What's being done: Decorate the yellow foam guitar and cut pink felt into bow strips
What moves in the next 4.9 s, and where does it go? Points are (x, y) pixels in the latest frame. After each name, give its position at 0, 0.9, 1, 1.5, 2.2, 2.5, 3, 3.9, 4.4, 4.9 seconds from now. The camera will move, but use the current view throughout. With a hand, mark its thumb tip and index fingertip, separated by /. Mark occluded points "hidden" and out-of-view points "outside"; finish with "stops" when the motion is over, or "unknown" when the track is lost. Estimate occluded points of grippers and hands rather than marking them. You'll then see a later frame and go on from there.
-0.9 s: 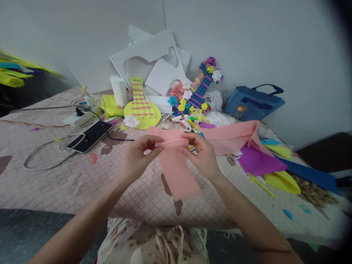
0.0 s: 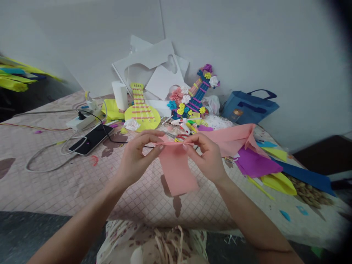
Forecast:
pink felt strip: (178, 167) (171, 181) (171, 188) (171, 171) (171, 176) stops
left hand: (164, 146)/(164, 145) (167, 160)/(169, 160) (170, 169)/(171, 167) (168, 146)/(169, 146) (169, 153)/(165, 155) (165, 150)/(167, 154) (166, 151)/(167, 155) (173, 153)/(172, 147) (176, 151)/(174, 151) (167, 143)/(168, 153)
right hand: (186, 145)/(186, 146) (183, 156)/(175, 146) (180, 169)/(169, 148) (196, 140)/(184, 142) (190, 153)/(188, 151) (189, 152)/(190, 148) (191, 152)/(188, 150) (187, 149)/(187, 152) (181, 152)/(183, 152) (185, 148)/(182, 151)

